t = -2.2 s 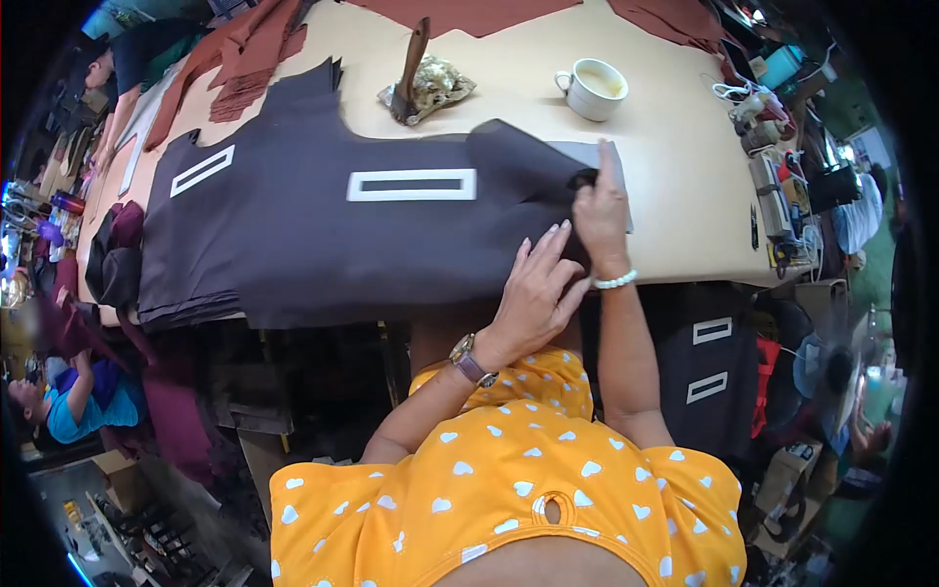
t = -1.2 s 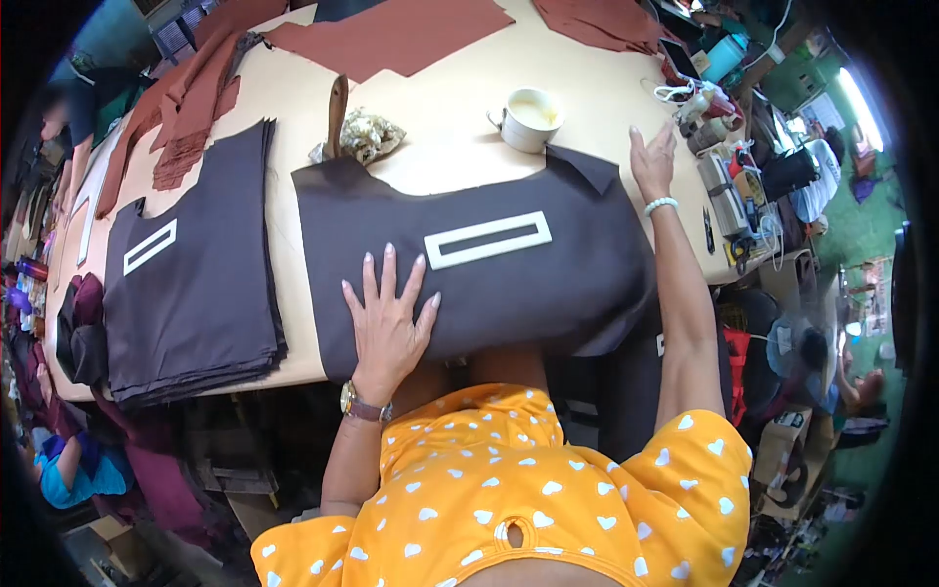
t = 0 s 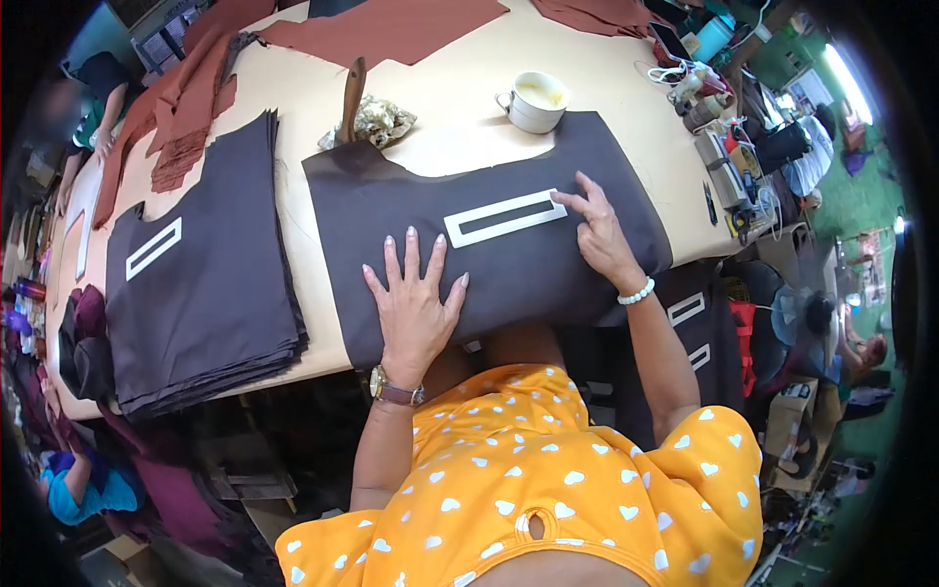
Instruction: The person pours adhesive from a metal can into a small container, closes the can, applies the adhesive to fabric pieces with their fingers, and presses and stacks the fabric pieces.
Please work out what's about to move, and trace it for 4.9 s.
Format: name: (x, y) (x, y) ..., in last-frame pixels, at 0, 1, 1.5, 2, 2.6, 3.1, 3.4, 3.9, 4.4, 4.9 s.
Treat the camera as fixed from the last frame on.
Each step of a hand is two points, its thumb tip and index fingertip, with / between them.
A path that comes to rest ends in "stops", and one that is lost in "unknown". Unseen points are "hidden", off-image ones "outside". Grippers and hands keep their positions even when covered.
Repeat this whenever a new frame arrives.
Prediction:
dark fabric panel with white rectangle: (496, 249) (496, 249) (496, 249) (496, 249) (496, 249) (501, 255) (506, 255) (654, 389) (692, 451) (678, 423)
left hand: (460, 281)/(439, 238) (443, 274)/(412, 231) (382, 279)/(350, 245) (380, 281)/(346, 246) (388, 275)/(349, 245) (347, 234)/(316, 233) (334, 216)/(314, 194) (588, 385)/(616, 341) (637, 462)/(667, 422) (625, 446)/(628, 403)
right hand: (588, 226)/(554, 196) (577, 222)/(557, 183) (557, 229)/(533, 194) unknown

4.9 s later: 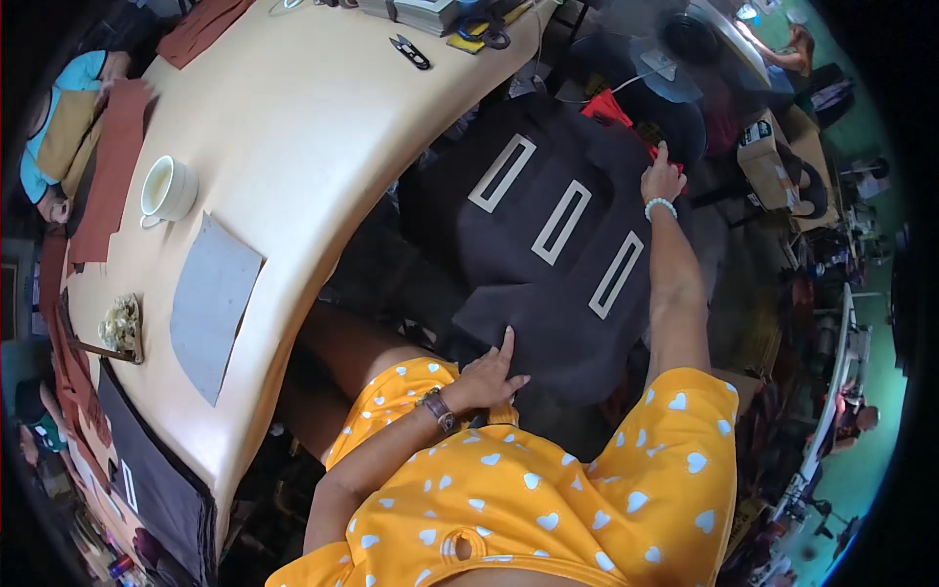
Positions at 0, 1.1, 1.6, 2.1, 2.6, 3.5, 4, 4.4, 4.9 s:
dark fabric panel with white rectangle: (154, 481) (154, 481) (154, 481) (154, 481) (154, 481) (151, 498) (147, 503) (161, 489) (197, 414)
left hand: (527, 380)/(506, 327) (148, 464)/(140, 460) (148, 433)/(144, 435) (149, 432)/(149, 437) (149, 437)/(145, 438) (141, 448)/(145, 443) (136, 456)/(140, 451) (192, 448)/(178, 440) (265, 384)/(246, 370)
right hand: (652, 170)/(663, 143) (235, 246)/(237, 191) (239, 244)/(238, 195) stops

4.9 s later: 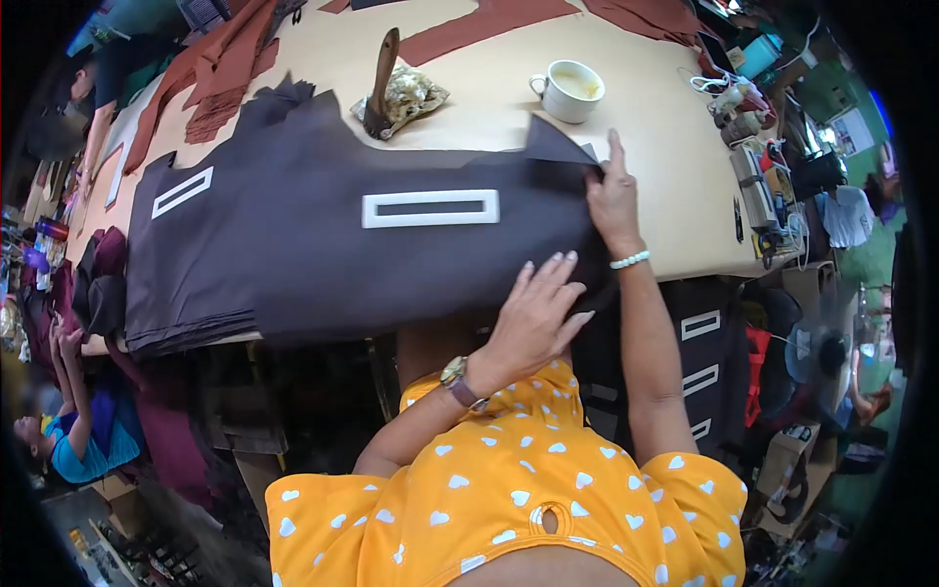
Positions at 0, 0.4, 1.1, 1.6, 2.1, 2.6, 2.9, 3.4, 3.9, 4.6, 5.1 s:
dark fabric panel with white rectangle: (428, 247) (506, 237) stops
left hand: (584, 315)/(578, 291) (483, 255)/(464, 214) (488, 259)/(467, 213) (487, 258)/(462, 211) (490, 260)/(448, 212) unknown
right hand: (591, 172)/(615, 132) (634, 159)/(658, 125) (548, 95)/(578, 85) (605, 117)/(586, 106) (591, 230)/(561, 190) (581, 233)/(574, 196) (590, 214)/(571, 175) (552, 223)/(535, 183) (484, 231)/(462, 190) (640, 189)/(668, 171) (627, 172)/(654, 151)

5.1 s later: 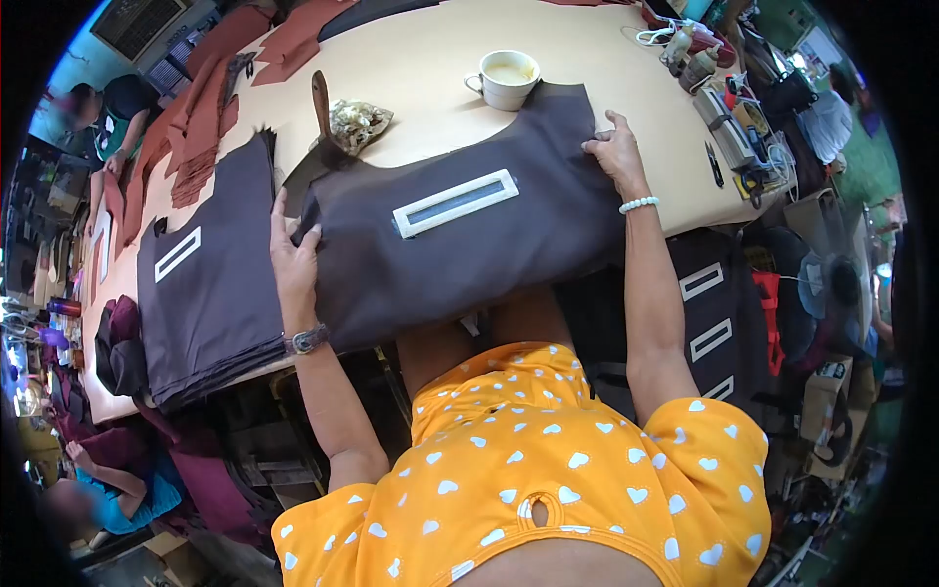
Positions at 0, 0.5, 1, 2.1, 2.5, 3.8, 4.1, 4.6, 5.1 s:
dark fabric panel with white rectangle: (462, 235) (518, 275) (711, 389) (687, 318) (694, 314) stops
dark fabric panel with white rectangle: (213, 279) (213, 279) (213, 279) (213, 279) (213, 279) (200, 291) (230, 296) (331, 281) (467, 235)
left hand: (319, 225)/(295, 191) (349, 327)/(342, 307) (619, 377)/(646, 371) (606, 317)/(607, 272) (602, 312)/(614, 274) (250, 245)/(250, 245) (346, 264)/(342, 269) (509, 273)/(502, 243) (466, 255)/(449, 224)
right hand: (581, 144)/(606, 116) (675, 223)/(695, 191) (798, 369)/(807, 357) (751, 250)/(771, 247) (710, 187)/(745, 180) (591, 188)/(617, 157) (428, 237)/(441, 203) (493, 226)/(490, 155) (607, 155)/(617, 116)

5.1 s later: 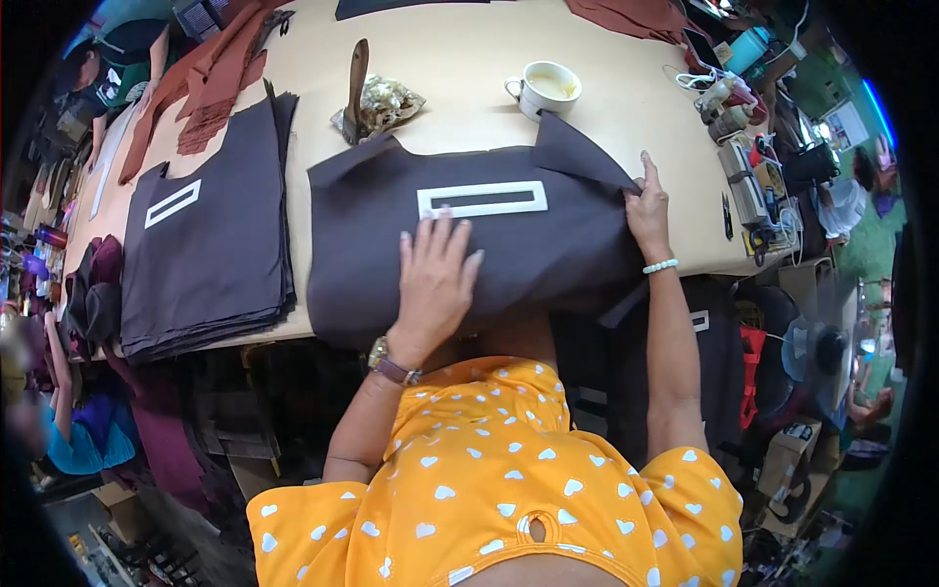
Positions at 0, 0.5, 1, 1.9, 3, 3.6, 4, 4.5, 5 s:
left hand: (475, 258)/(464, 223) (463, 263)/(445, 222) unknown
right hand: (629, 188)/(646, 152) (643, 120)/(671, 102) (536, 85)/(555, 67) (568, 225)/(543, 189) (551, 219)/(534, 178) (472, 228)/(450, 189) (470, 240)/(430, 213) (632, 179)/(662, 165) (647, 181)/(675, 160)

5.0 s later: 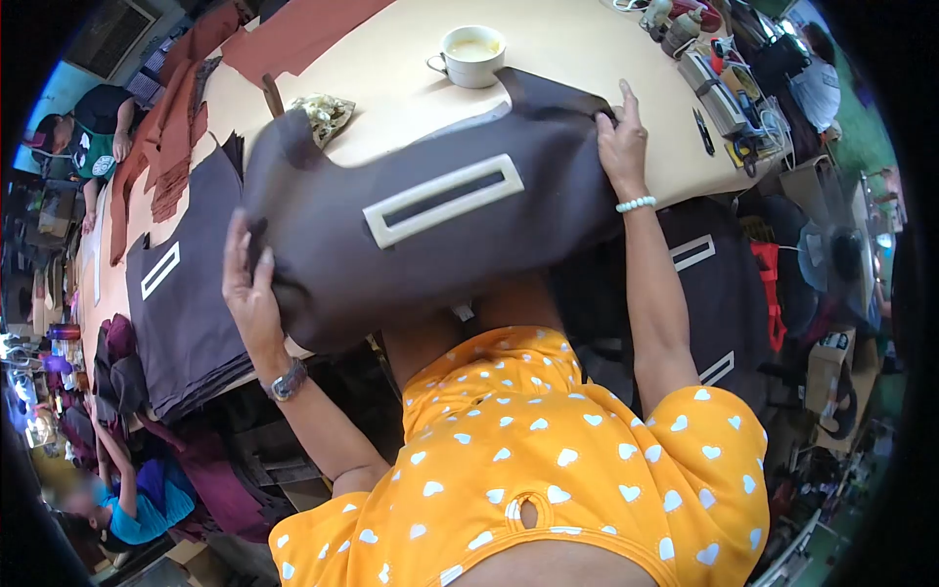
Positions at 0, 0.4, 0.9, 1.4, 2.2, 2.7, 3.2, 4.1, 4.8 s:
dark fabric panel with white rectangle: (443, 223) (636, 348) (698, 389) (687, 340) (710, 344) stops
left hand: (273, 250)/(245, 213) (520, 375)/(545, 326) (633, 385)/(660, 348) (614, 350)/(626, 305) (536, 288)/(532, 247) (224, 268)/(219, 261) (249, 241)/(238, 241) (227, 253)/(220, 249) (222, 258)/(225, 253)
right hand: (600, 115)/(624, 86) (749, 331)/(774, 314) (797, 343)/(812, 328) (760, 264)/(772, 246) (677, 162)/(722, 146) (521, 173)/(549, 134) stops

